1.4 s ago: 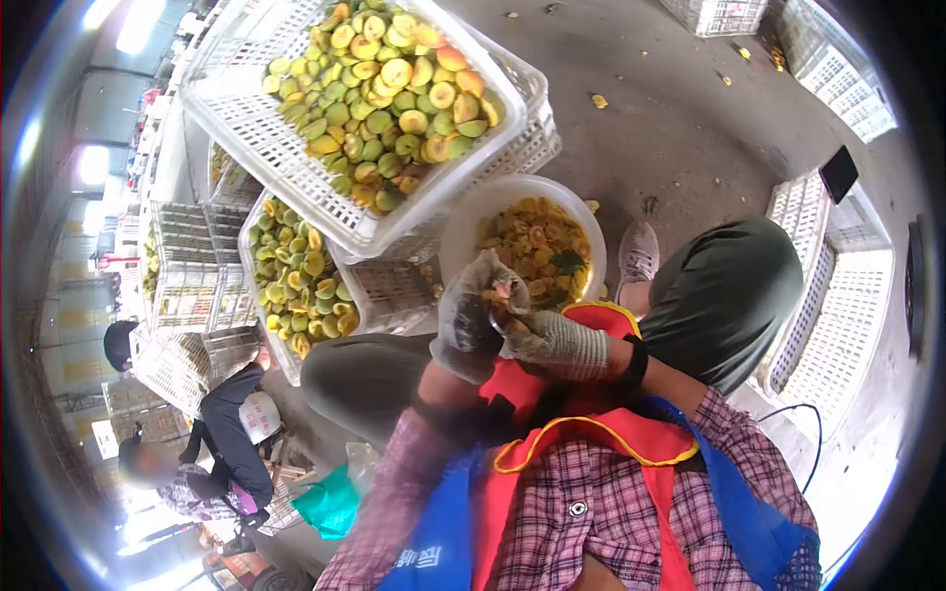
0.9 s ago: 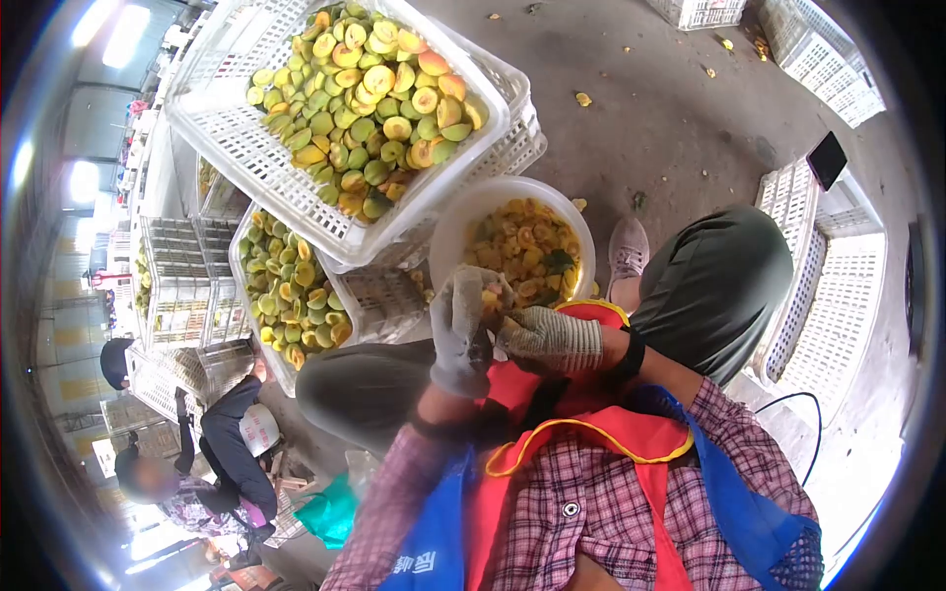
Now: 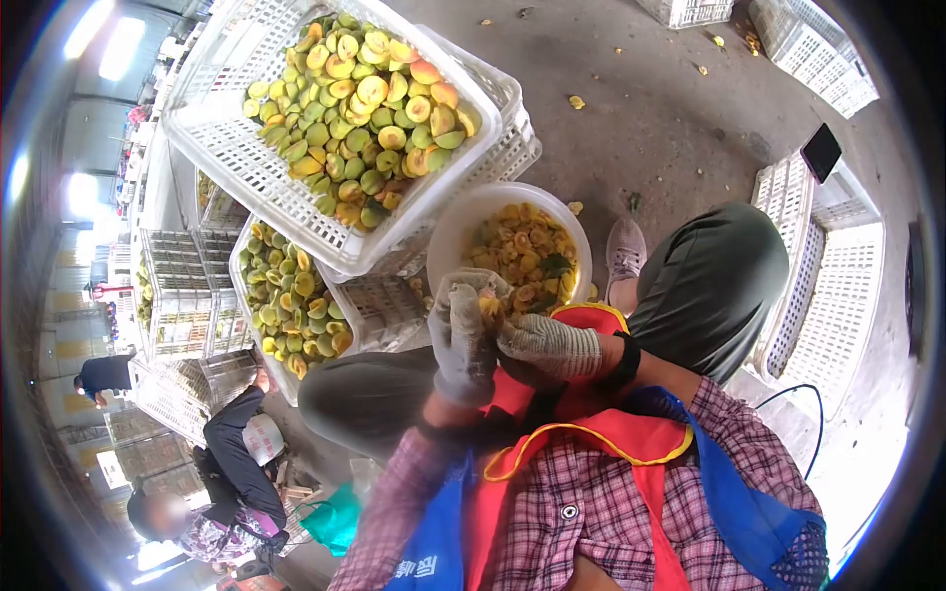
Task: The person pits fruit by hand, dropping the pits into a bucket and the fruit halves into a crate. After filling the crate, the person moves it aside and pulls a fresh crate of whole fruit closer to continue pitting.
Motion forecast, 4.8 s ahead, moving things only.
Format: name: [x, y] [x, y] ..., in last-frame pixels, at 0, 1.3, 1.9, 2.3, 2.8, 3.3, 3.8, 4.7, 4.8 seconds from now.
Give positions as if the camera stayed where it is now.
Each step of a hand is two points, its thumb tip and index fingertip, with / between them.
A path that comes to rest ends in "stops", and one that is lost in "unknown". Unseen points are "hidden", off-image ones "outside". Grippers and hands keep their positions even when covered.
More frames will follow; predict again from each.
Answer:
wooden-handled pitting tool: [500, 319] [497, 286] [486, 313] [513, 293] [540, 277] [502, 310] [505, 321] [508, 344] [508, 339]
peach half: hidden hidden [449, 290] [485, 286] [504, 292] [475, 295] [491, 300] [496, 327] [476, 302]
left hand: [469, 294]/[491, 286] [357, 195]/[344, 187] [421, 275]/[446, 262] [461, 282]/[472, 261] [471, 278]/[502, 266] [452, 281]/[473, 263] [470, 285]/[492, 282] [485, 306]/[503, 321] [422, 275]/[453, 284]
right hand: [495, 352]/[487, 361] [502, 273]/[491, 306] [501, 348]/[490, 338] [510, 318]/[505, 302] [522, 292]/[523, 268] [497, 333]/[503, 304] [486, 345]/[481, 301] [503, 390]/[494, 379] [503, 376]/[497, 372]

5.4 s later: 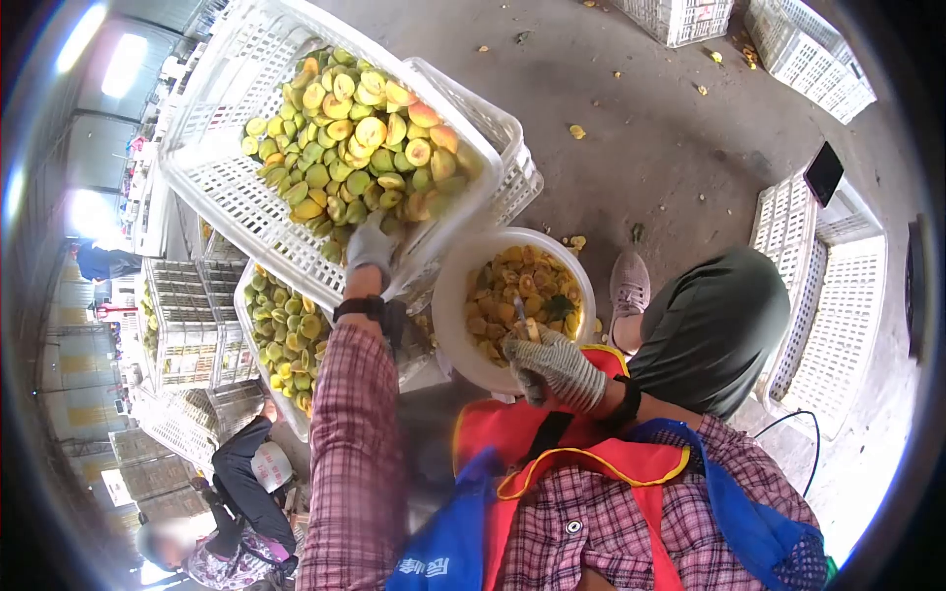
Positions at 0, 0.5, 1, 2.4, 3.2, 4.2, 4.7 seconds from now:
wooden-handled pitting tool: [529, 325] [509, 357] [516, 365] [505, 367] [526, 316] [515, 352] [507, 353]
peach half: hidden [446, 319] [492, 352] [384, 324] hidden hidden hidden
left hand: [392, 223]/[371, 204] [412, 315]/[440, 295] [464, 336]/[480, 322] [363, 317]/[387, 298] [369, 259]/[347, 257] [465, 352]/[486, 322] [480, 349]/[481, 320]
right hand: [509, 345]/[515, 351] [501, 377]/[500, 363] [507, 391]/[498, 366] [507, 381]/[514, 402] [513, 338]/[516, 317] [512, 392]/[513, 362] [512, 375]/[519, 354]

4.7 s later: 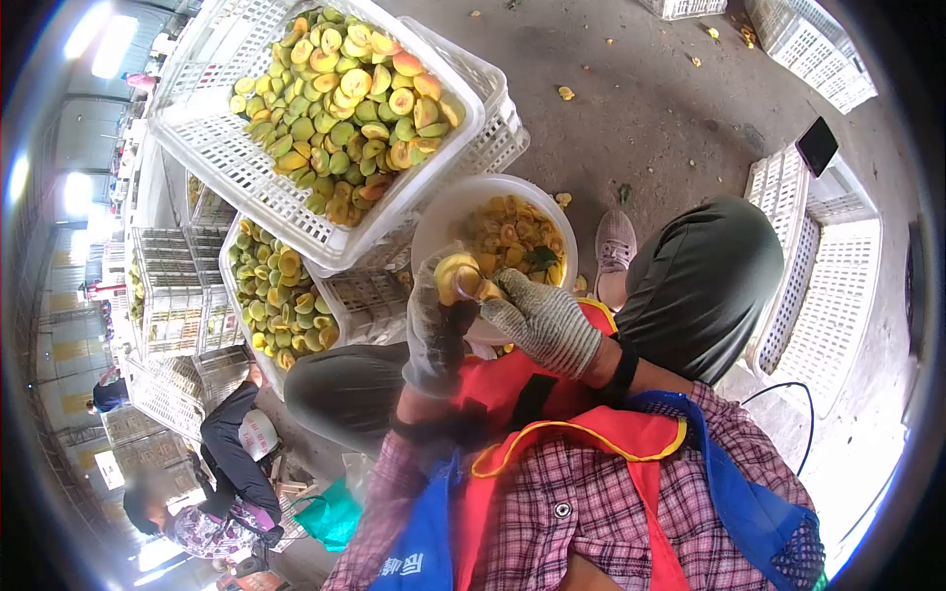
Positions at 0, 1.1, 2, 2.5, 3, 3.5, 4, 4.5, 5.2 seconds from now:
wooden-handled pitting tool: [482, 288] [486, 321] [498, 317] [492, 273] [480, 316] [478, 298] [488, 322] [488, 284] [484, 278]
peach half: [457, 276] [463, 301] [308, 289] hidden hidden hidden hidden hidden hidden
peach half: hidden hidden hidden hidden [426, 229] [455, 283] [479, 302] hidden hidden
left hand: [452, 280]/[455, 253] [446, 277]/[476, 283] [300, 279]/[327, 265] [380, 129]/[373, 112] [395, 214]/[436, 199] [411, 266]/[452, 249] [454, 282]/[488, 293] [275, 237]/[248, 233] [370, 214]/[390, 196]
right hand: [486, 310]/[494, 291] [474, 342]/[464, 337] [515, 280]/[486, 312] [507, 246]/[491, 281] [492, 296]/[481, 341] [477, 328]/[478, 294] [498, 372]/[471, 350] [499, 329]/[482, 297] [493, 323]/[480, 300]

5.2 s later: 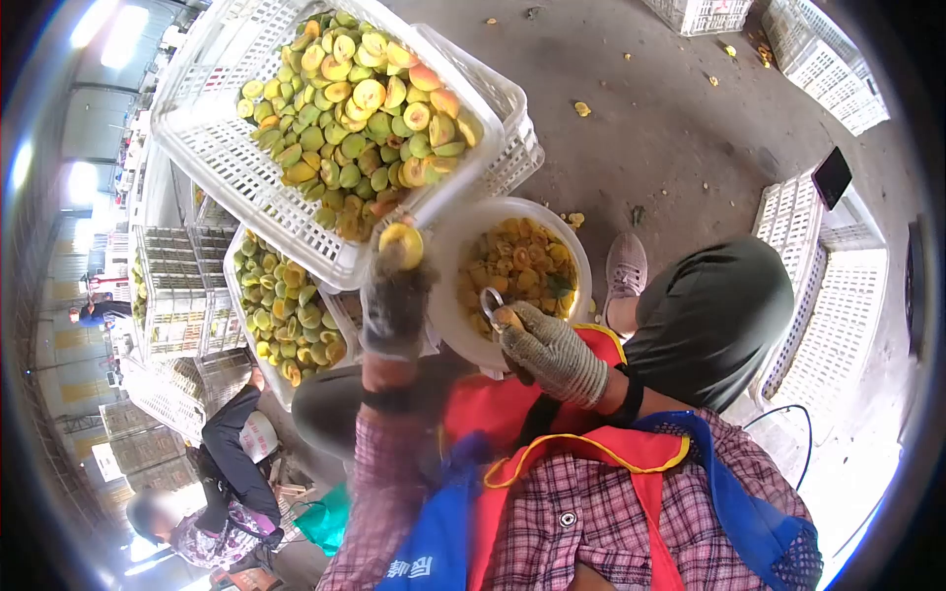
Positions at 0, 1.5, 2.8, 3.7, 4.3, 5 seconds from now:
wooden-handled pitting tool: [501, 315] [497, 345] [502, 344] [491, 351] [517, 310] [495, 340]
peach half: [401, 245] [481, 331] [490, 328] hidden hidden hidden
left hand: [385, 245]/[406, 225] [460, 299]/[491, 309] [464, 326]/[486, 303] [375, 294]/[364, 281] [415, 175]/[398, 165] [429, 311]/[466, 290]
right hand: [508, 359]/[496, 337] [497, 363]/[499, 343] [505, 390]/[492, 366] [507, 340]/[489, 354] [520, 297]/[509, 335] [493, 364]/[489, 348]

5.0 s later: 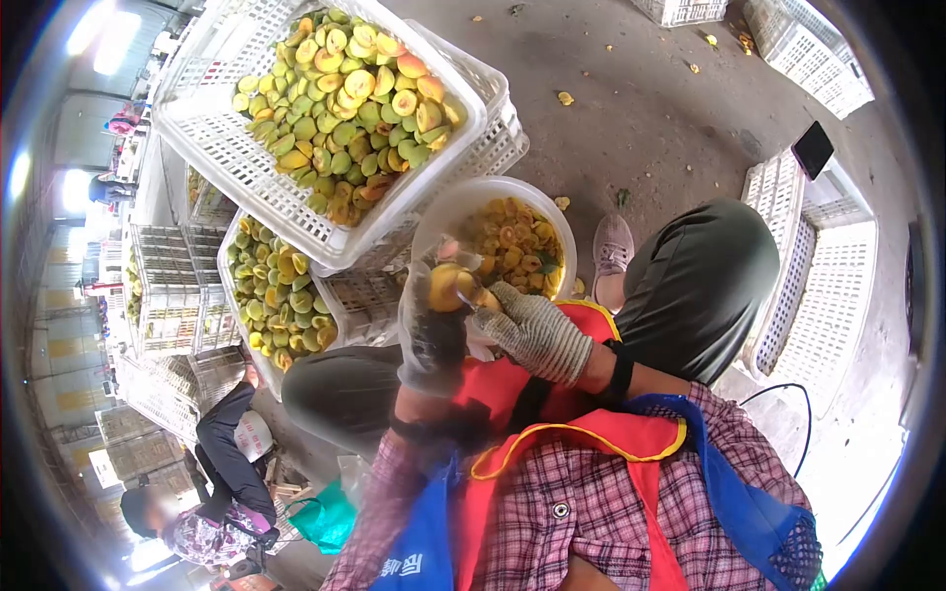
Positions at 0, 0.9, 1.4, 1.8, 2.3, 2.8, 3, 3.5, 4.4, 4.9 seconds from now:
wooden-handled pitting tool: [480, 298] [489, 313] [481, 319] [481, 283] [482, 294] [481, 311] [487, 324] [497, 306] [499, 273] [480, 305]
peach half: [449, 287] [478, 289] [264, 281] hidden hidden hidden hidden hidden hidden hidden
peach half: hidden hidden hidden hidden [426, 256] [464, 293] [477, 300] [403, 254] hidden hidden
peach half: hidden hidden hidden hidden hidden hidden hidden hidden [423, 168] [445, 282]
left hand: [414, 267]/[450, 250] [440, 255]/[474, 272] [265, 271]/[287, 236] [424, 155]/[408, 139] [375, 234]/[425, 226] [428, 271]/[470, 264] [453, 269]/[484, 281] [348, 242]/[391, 225] [435, 172]/[410, 145] [409, 263]/[446, 249]
right hand: [478, 321]/[475, 308] [484, 348]/[463, 327] [492, 341]/[487, 362] [483, 312]/[479, 314] [484, 332]/[476, 317] [478, 331]/[483, 301] [482, 349]/[464, 322] [501, 334]/[497, 318] [500, 323]/[496, 291] [475, 332]/[480, 312]

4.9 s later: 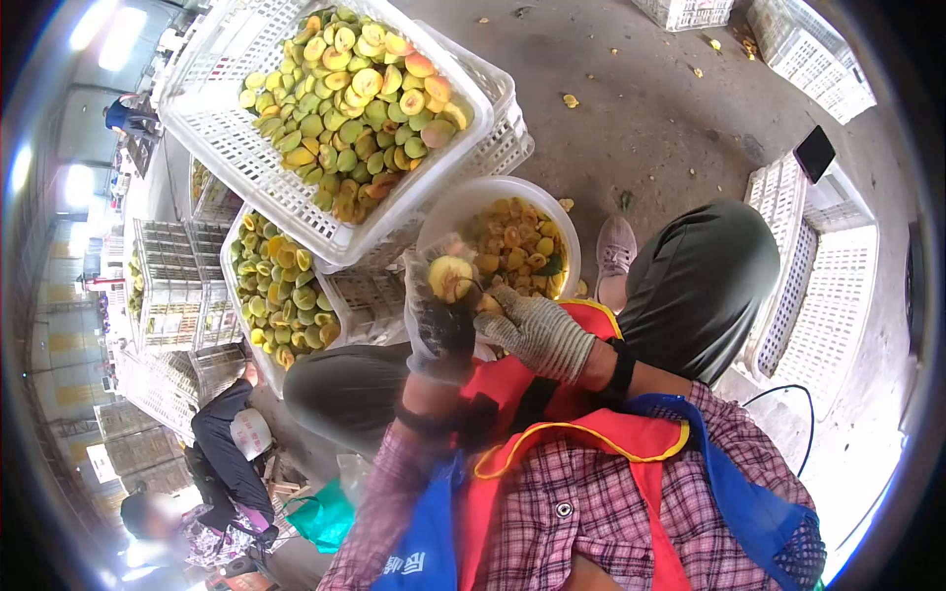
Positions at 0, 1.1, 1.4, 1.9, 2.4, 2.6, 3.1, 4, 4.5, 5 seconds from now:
wooden-handled pitting tool: [485, 301] [486, 319] [491, 328] [502, 289] [493, 281] [490, 289] [497, 303] [495, 298] [508, 309] [501, 289]
peach half: [451, 278] [486, 299] [352, 269] hidden hidden hidden hidden hidden hidden hidden
peach half: hidden hidden hidden hidden [459, 253] [466, 275] [478, 282] [478, 284] [483, 294] [411, 253]
left hand: [416, 258]/[452, 245] [468, 258]/[488, 287] [334, 262]/[359, 236] [449, 127]/[429, 116] [416, 240]/[446, 223] [422, 261]/[451, 243] [440, 253]/[476, 249] [470, 269]/[472, 258] [481, 273]/[485, 273] [366, 239]/[405, 230]
right hand: [480, 329]/[485, 309] [496, 359]/[475, 346] [501, 325]/[491, 354] [513, 262]/[503, 300] [490, 302]/[487, 289] [487, 310]/[487, 292] [491, 320]/[482, 298] [491, 321]/[493, 301] [494, 344]/[488, 337] [504, 325]/[494, 342]

